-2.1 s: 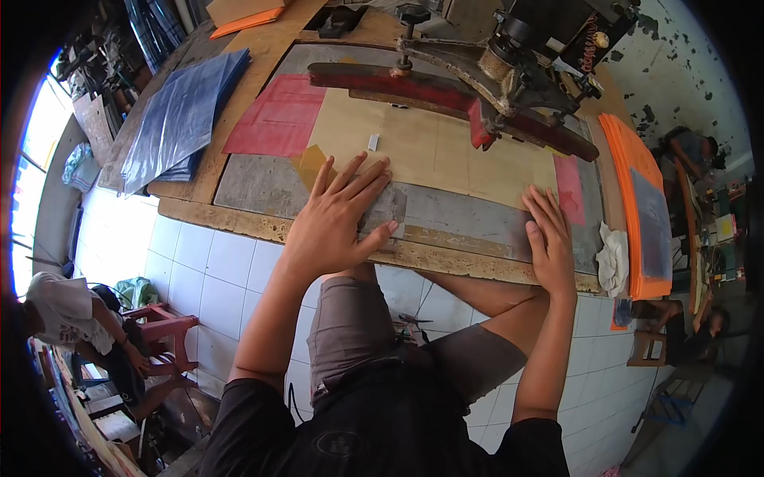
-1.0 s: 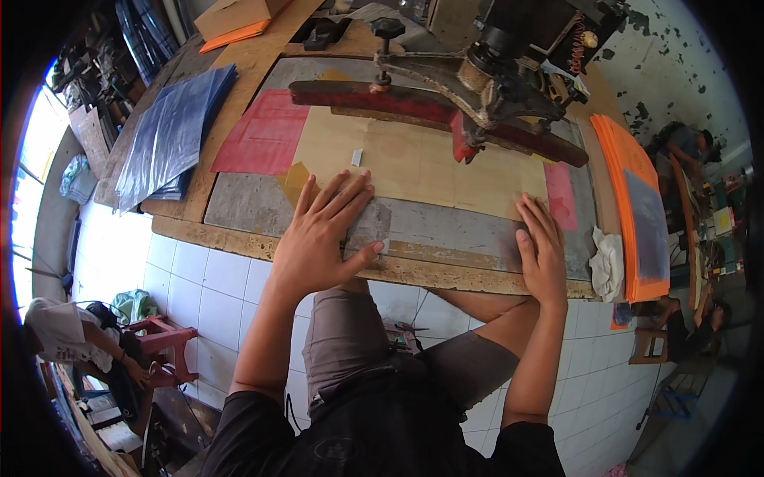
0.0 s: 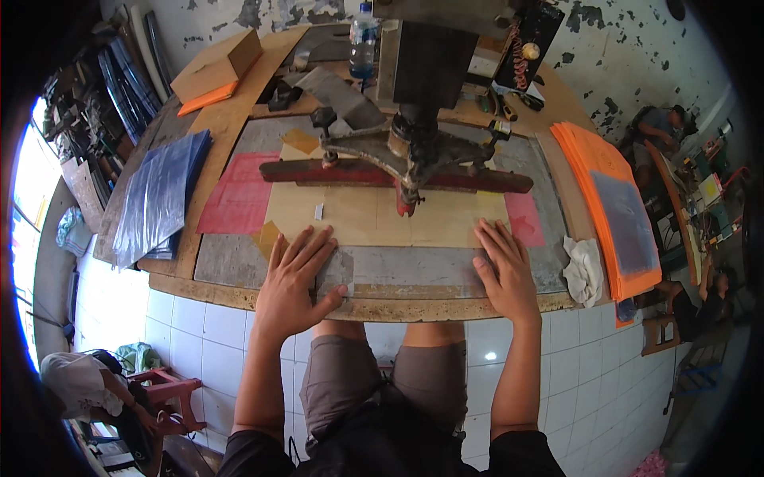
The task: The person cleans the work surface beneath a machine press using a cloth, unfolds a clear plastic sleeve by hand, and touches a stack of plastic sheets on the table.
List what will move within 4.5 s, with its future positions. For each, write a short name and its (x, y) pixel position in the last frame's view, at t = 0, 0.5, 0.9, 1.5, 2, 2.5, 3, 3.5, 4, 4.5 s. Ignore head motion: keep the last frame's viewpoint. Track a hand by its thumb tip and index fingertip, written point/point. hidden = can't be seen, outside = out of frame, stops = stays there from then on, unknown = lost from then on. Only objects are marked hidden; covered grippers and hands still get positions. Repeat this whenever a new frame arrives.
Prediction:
left hand: (336, 293)/(330, 242) (331, 293)/(325, 243) (330, 297)/(319, 247) (329, 297)/(316, 250) (317, 289)/(295, 254) (300, 296)/(272, 250) (293, 297)/(266, 251) (256, 272)/(256, 251) (293, 280)/(282, 251) (317, 286)/(301, 257)
right hand: (476, 260)/(481, 227) (469, 263)/(478, 230) (466, 272)/(475, 240) (464, 278)/(473, 245) (462, 284)/(468, 252) (452, 291)/(448, 273) (456, 309)/(448, 287) (446, 315)/(447, 283) (439, 310)/(443, 281) (465, 283)/(472, 256)

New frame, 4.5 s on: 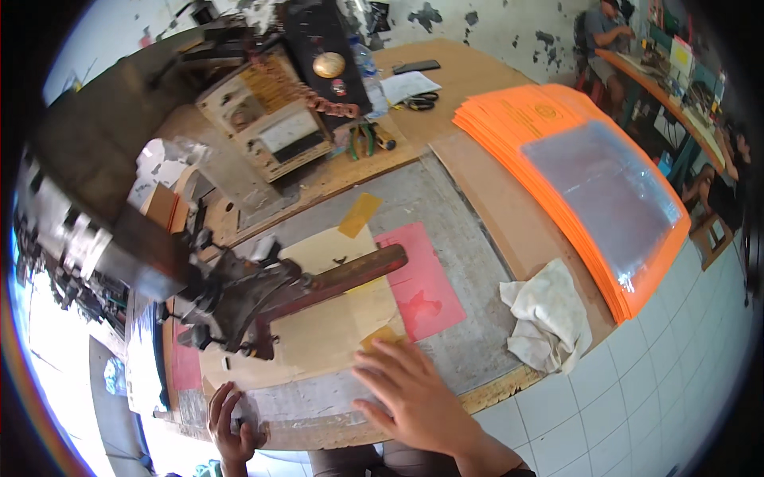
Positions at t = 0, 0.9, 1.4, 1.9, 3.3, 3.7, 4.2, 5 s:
left hand: (247, 422)/(237, 396) (270, 414)/(253, 389) outside outside (360, 474)/(365, 475) (348, 464)/(354, 467) (356, 460)/(361, 463) (319, 444)/(328, 442)
right hand: (357, 404)/(359, 372) (404, 356)/(405, 324) (412, 343)/(416, 313) (416, 334)/(416, 303) (419, 326)/(426, 296) (411, 335)/(415, 306) (403, 349)/(407, 316) (399, 352)/(403, 320)

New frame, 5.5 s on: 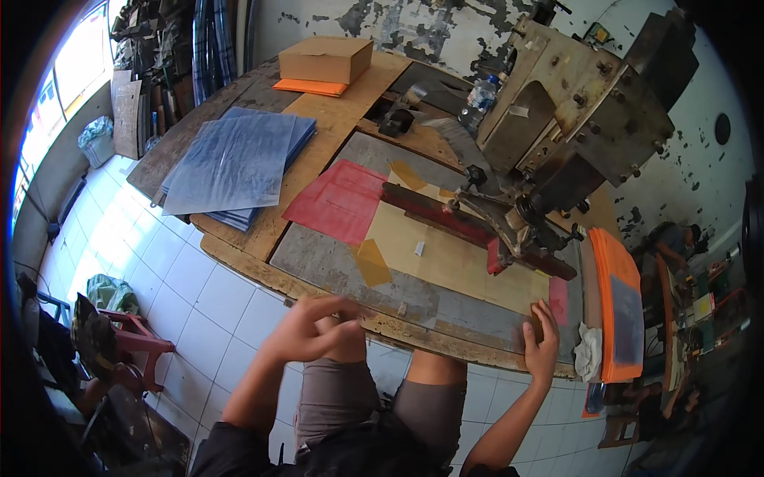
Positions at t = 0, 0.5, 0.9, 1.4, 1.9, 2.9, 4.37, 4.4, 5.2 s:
left hand: (359, 330)/(362, 316) (415, 320)/(415, 290) (418, 319)/(417, 289) (417, 317)/(416, 286) (414, 317)/(414, 287) (403, 312)/(412, 285) (370, 298)/(378, 273) (369, 297)/(377, 272) (365, 295)/(371, 275)
right hand: (525, 323)/(535, 307) (521, 327)/(532, 309) (524, 327)/(534, 309) (524, 325)/(533, 306) (521, 325)/(531, 306) (514, 324)/(524, 309) (502, 325)/(514, 307) stops

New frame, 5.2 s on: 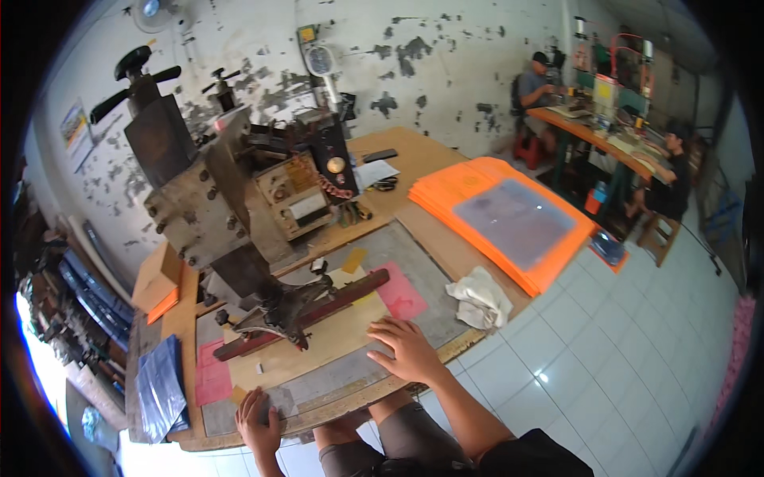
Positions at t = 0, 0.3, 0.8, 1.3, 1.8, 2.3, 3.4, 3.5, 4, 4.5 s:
left hand: (272, 413)/(265, 399) (276, 410)/(268, 396) (273, 422)/(258, 408) (285, 433)/(253, 432) (284, 433)/(253, 433) (286, 434)/(252, 436) (292, 434)/(258, 439) stops
right hand: (372, 355)/(374, 334) (377, 351)/(378, 332) (377, 350)/(380, 332) (381, 346)/(383, 332) (384, 346)/(386, 335) (399, 348)/(416, 361) (416, 340)/(430, 356) (415, 341)/(430, 356) unknown

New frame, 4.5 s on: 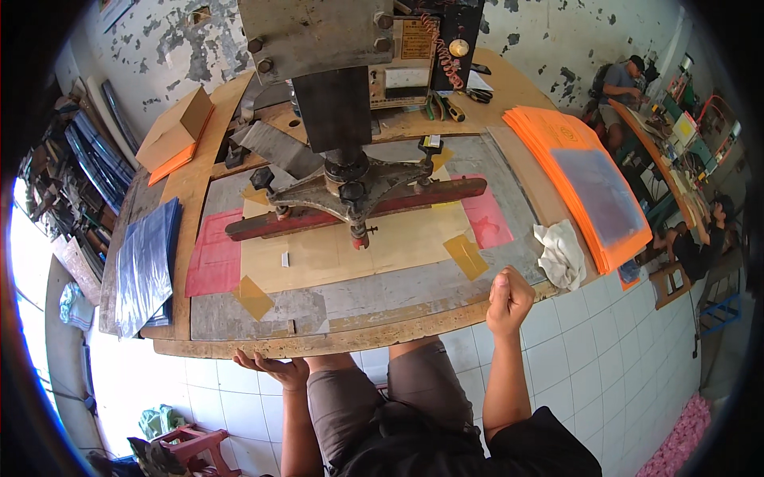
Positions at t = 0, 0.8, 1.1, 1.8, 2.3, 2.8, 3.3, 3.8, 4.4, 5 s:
clear plastic sleeve: (361, 267) (361, 267) (361, 267) (361, 267) (361, 267) (367, 241) (365, 245) (367, 245) (375, 241) (384, 241)
left hand: (291, 346)/(253, 350) (293, 346)/(248, 351) (291, 344)/(249, 350) (296, 340)/(261, 342) (259, 348)/(240, 328) (296, 235)/(293, 215) (294, 235)/(293, 217) (296, 231)/(295, 216) (303, 229)/(303, 218) (317, 227)/(309, 220)
right hand: (499, 273)/(500, 296) (495, 274)/(500, 297) (494, 272)/(499, 294) (491, 261)/(496, 283) (453, 252)/(458, 237) (427, 199)/(434, 176) (430, 202)/(438, 178) (433, 201)/(436, 194) (441, 201)/(446, 196) (447, 208)/(449, 202)

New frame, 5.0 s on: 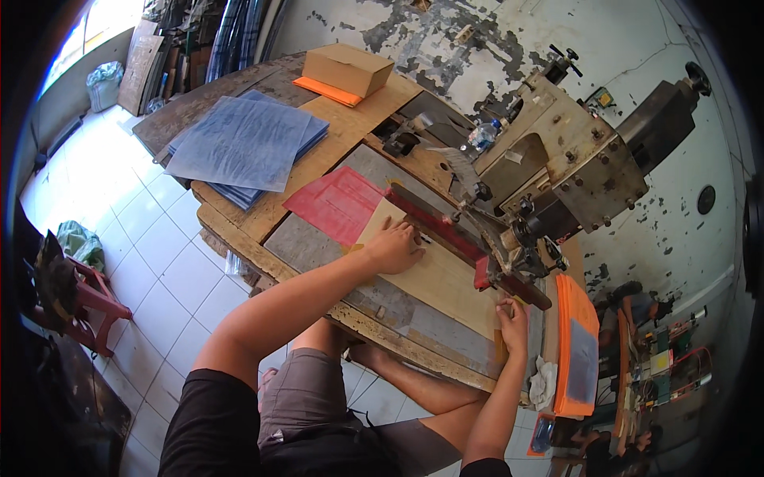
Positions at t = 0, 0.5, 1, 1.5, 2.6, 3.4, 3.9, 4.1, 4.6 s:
clear plastic sleeve: (448, 298) (450, 300) (427, 339) (430, 349) (430, 352) (428, 343) (428, 338) (421, 337) (428, 329)
left hand: (421, 253)/(414, 242) (426, 276)/(423, 253) (362, 300)/(358, 281) (359, 308)/(354, 295) (357, 311)/(355, 295) (354, 305)/(352, 288) (354, 299)/(353, 285) (350, 292)/(351, 277) (342, 278)/(343, 268)
right hand: (498, 308)/(500, 305) (497, 313)/(496, 303) (512, 358)/(510, 355) (521, 370)/(517, 374) (514, 371)/(515, 371) (514, 364)/(511, 371) (511, 363)/(510, 365) (505, 360)/(507, 359) (501, 353)/(503, 352)

